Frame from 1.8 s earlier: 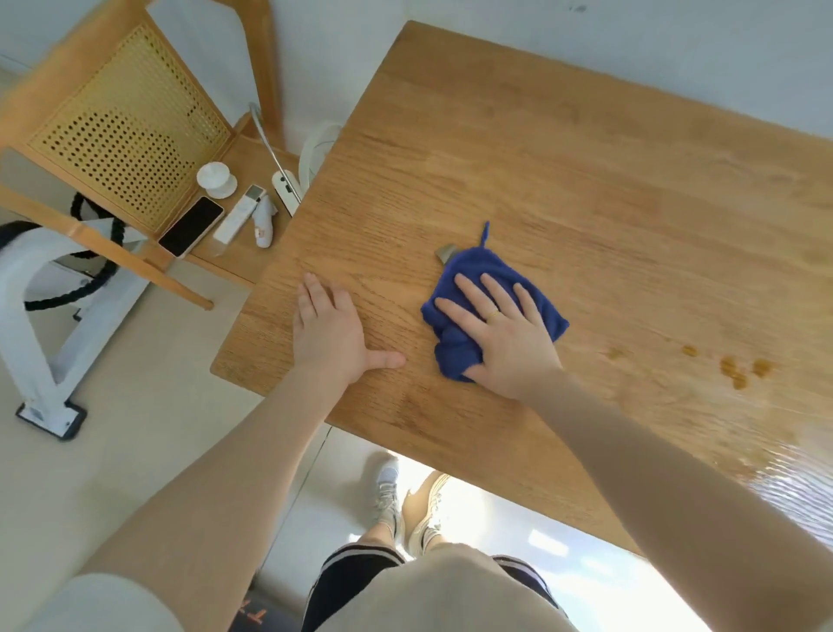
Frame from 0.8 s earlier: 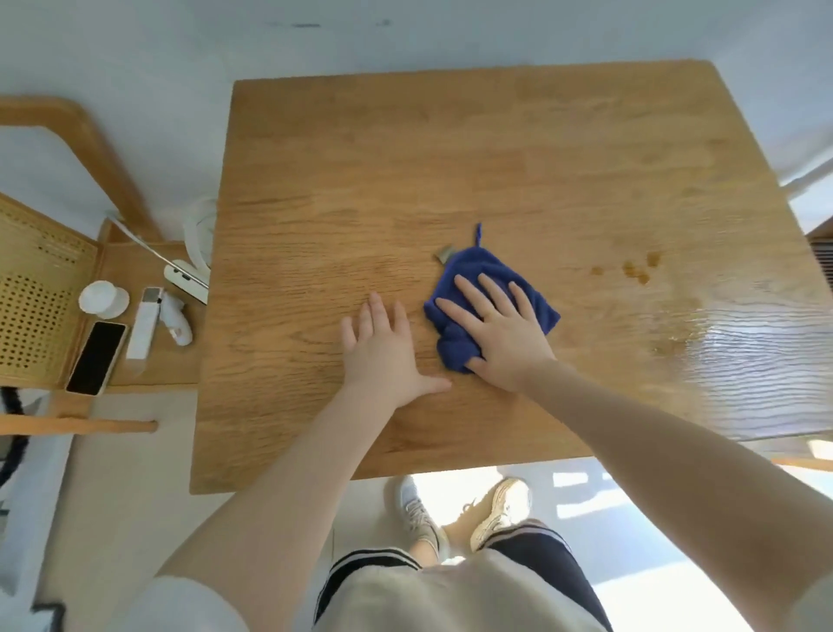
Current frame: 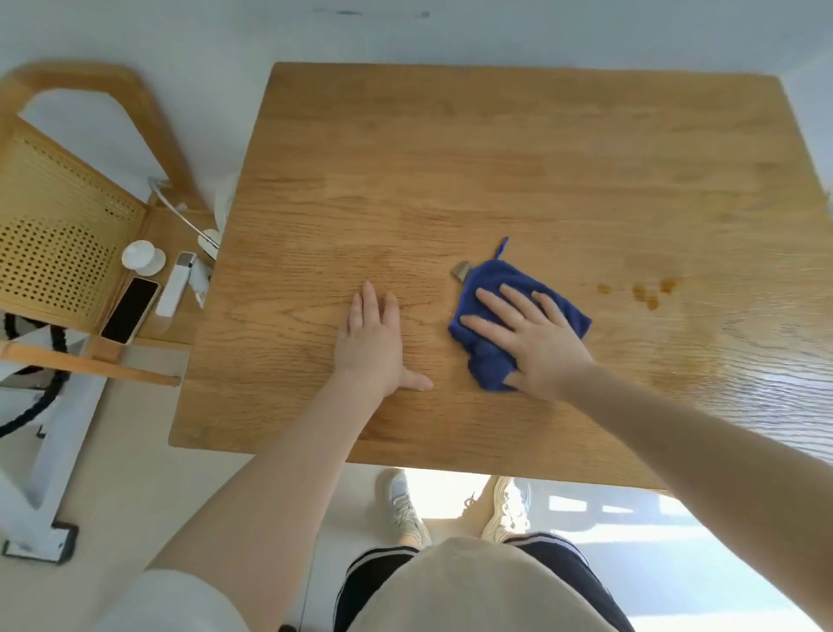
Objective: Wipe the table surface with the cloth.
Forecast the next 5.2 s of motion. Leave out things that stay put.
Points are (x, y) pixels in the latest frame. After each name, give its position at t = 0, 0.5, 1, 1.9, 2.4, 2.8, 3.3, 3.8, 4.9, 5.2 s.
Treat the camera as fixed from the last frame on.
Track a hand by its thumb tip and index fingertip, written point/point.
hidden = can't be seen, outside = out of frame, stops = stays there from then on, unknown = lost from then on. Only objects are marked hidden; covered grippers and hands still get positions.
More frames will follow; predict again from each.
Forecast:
blue cleaning cloth: (513, 321) (557, 336) (578, 328) (655, 261) (667, 255) (649, 322) (687, 319) (684, 315) (745, 308) (756, 259)
left hand: (434, 381)/(387, 283) (511, 382)/(484, 276) (540, 383)/(488, 288) (576, 367)/(530, 266) (592, 370)/(556, 259) (591, 367)/(559, 259) (595, 370)/(561, 259) (596, 373)/(560, 260) (692, 384)/(638, 276) (691, 386)/(636, 276)
right hand: (490, 365)/(467, 314) (535, 390)/(509, 340) (547, 381)/(527, 327) (614, 293)/(610, 237) (612, 289)/(617, 232) (610, 361)/(600, 305) (638, 390)/(631, 292) (638, 370)/(620, 305) (707, 352)/(681, 299) (705, 283)/(696, 239)

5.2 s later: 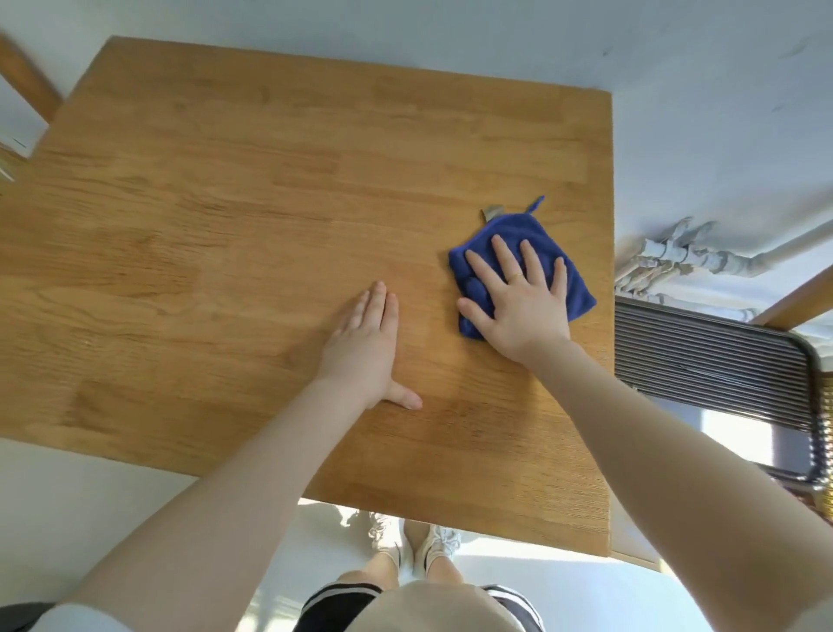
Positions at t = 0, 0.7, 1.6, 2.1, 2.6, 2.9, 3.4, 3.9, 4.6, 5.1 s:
blue cleaning cloth: (515, 276) (532, 390) (543, 436) (515, 421) (457, 410) (398, 421) (337, 405) (278, 392) (275, 313) (226, 317)
left hand: (424, 401)/(390, 283) (425, 401)/(392, 283) (417, 446)/(371, 369) (367, 468)/(317, 393) (345, 471)/(319, 396) (289, 451)/(308, 393) (223, 418)/(170, 349) (204, 407)/(115, 347) (185, 410)/(113, 345) (91, 412)/(112, 357)
right hand: (458, 296)/(469, 250) (480, 428)/(480, 366) (478, 482)/(491, 409) (445, 454)/(457, 390) (382, 433)/(406, 372) (345, 455)/(345, 395) (293, 436)/(288, 398) (234, 426)/(236, 386) (230, 325)/(235, 287) (185, 346)/(176, 314)

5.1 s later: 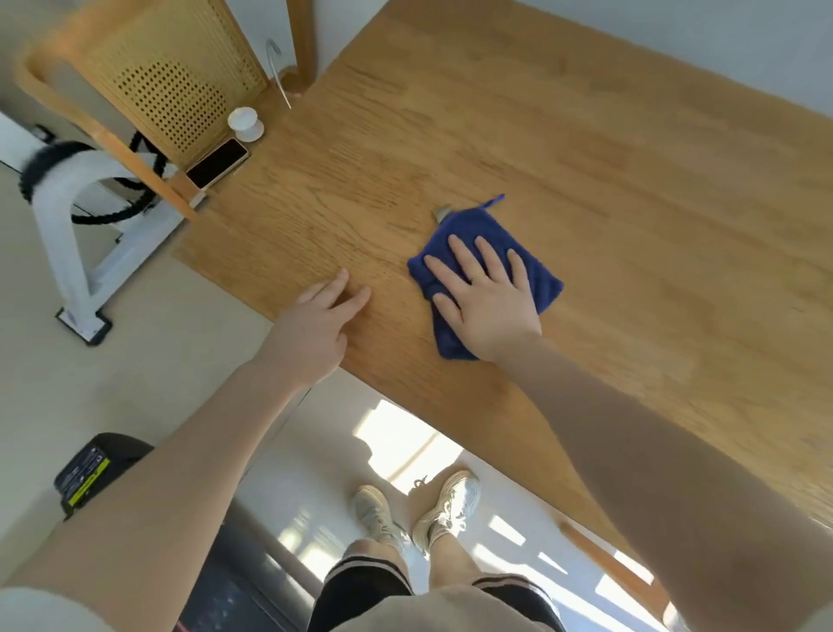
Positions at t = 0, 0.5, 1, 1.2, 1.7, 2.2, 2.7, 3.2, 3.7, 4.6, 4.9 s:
blue cleaning cloth: (480, 279) (447, 302) (384, 322) (396, 262) (355, 241) (310, 215) (274, 206) (256, 214) (234, 238) (248, 247) (292, 250)
left hand: (338, 321)/(366, 278) (338, 316)/(366, 270) (279, 262)/(307, 220) (254, 257)/(269, 213) (235, 286)/(232, 211) (237, 286)/(226, 205) (216, 262)/(209, 186) (196, 264)/(199, 215) (162, 218)/(186, 191) (195, 205)/(229, 180) (194, 204)/(222, 181)
right hand: (437, 293)/(429, 258) (406, 320)/(396, 289) (337, 340)/(347, 307) (353, 263)/(365, 227) (311, 239)/(327, 208) (266, 216)/(277, 185) (229, 213)/(233, 187) (207, 220)/(218, 203) (187, 238)/(208, 236) (196, 246)/(218, 230) (254, 248)/(267, 224)

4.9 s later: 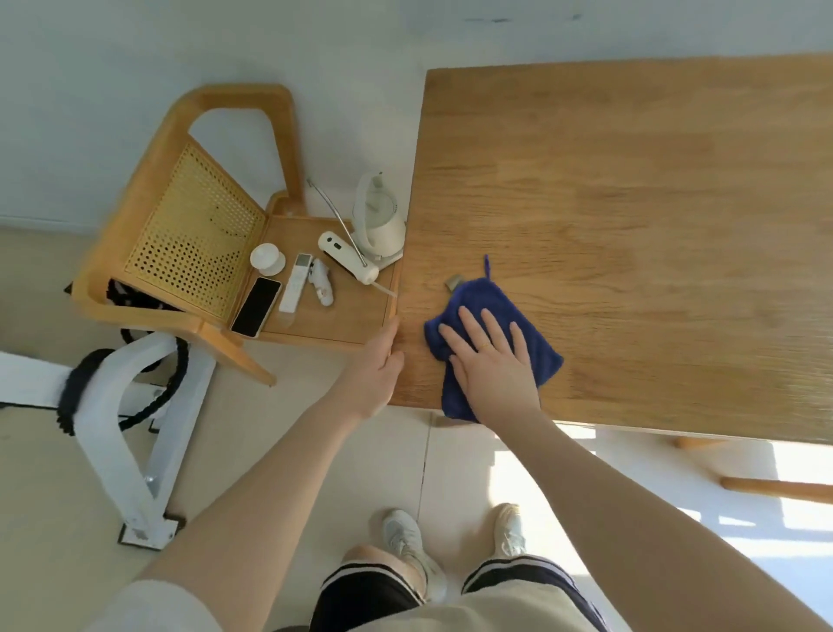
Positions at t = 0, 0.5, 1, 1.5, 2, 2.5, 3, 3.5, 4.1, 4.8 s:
blue cleaning cloth: (489, 345) (441, 259) (449, 123) (437, 91) (433, 106) (427, 125) (428, 158) (438, 187) (445, 182) (438, 264)
left hand: (406, 346)/(403, 314) (324, 235)/(342, 228) (369, 143)/(386, 131) (369, 53)/(389, 44) (397, 77)/(437, 57) (416, 90)/(447, 78) (418, 94)/(446, 78) (414, 107)/(445, 77) (412, 156)/(445, 123) (402, 169)/(437, 146)
right hand: (454, 360)/(445, 334) (459, 221)/(459, 223) (474, 99)/(471, 103) (404, 94)/(411, 110) (401, 122)/(424, 137) (395, 136)/(416, 152) (397, 168)/(415, 183) (399, 199)/(406, 215) (419, 192)/(446, 143) (406, 288)/(433, 237)

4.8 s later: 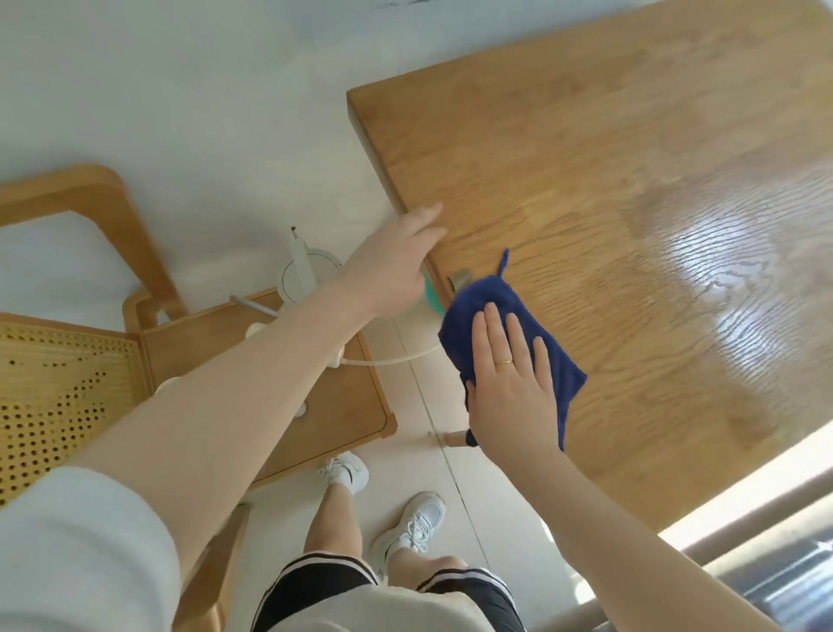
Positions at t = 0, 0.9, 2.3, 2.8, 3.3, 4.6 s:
blue cleaning cloth: (509, 354) (523, 388) (631, 491) (674, 468) (682, 473) outside
left hand: (412, 256)/(443, 207) (430, 309)/(448, 236) (597, 478)/(595, 410) (613, 509)/(596, 393) (623, 511)/(662, 409) (729, 411)/(789, 316)
right hand: (476, 397)/(486, 324) (494, 419)/(502, 352) (620, 464)/(691, 465) (654, 445)/(724, 439) (668, 452)/(732, 442) outside

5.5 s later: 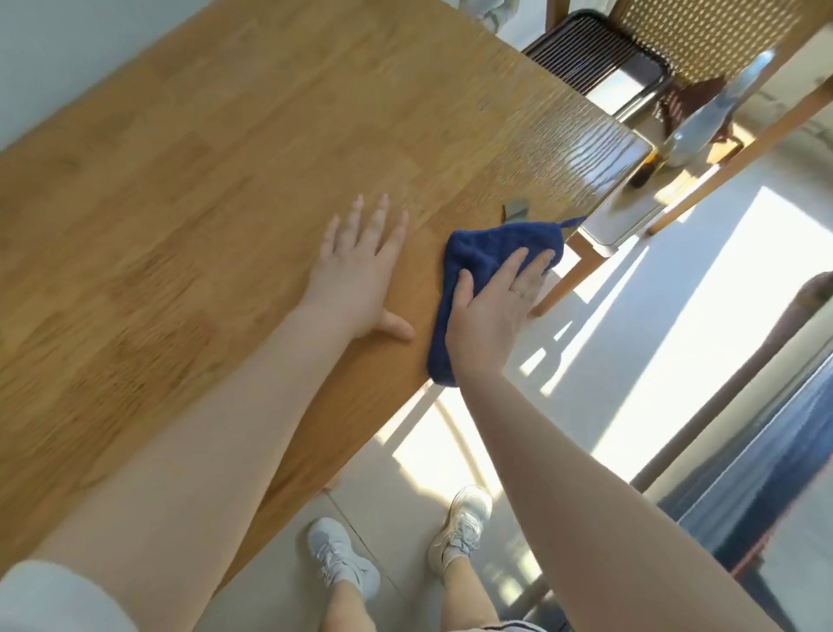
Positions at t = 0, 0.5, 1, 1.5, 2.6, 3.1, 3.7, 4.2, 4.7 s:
blue cleaning cloth: (489, 284) (560, 211) (593, 173) (603, 151) (502, 91) (480, 70) (434, 39) (415, 26) outside
left hand: (417, 331)/(408, 205) (414, 336)/(470, 206) (488, 230)/(492, 197) (526, 164)/(485, 83) (525, 166)/(473, 78) (530, 157)/(473, 78) (404, 44)/(373, 13) (374, 12)/outside (380, 17)/outside
right hand: (466, 267)/(525, 246) (549, 189)/(599, 171) (578, 150)/(633, 133) (594, 107)/(588, 120) (476, 66)/(470, 34) (454, 40)/(449, 9) (402, 10)/outside (380, 11)/outside outside

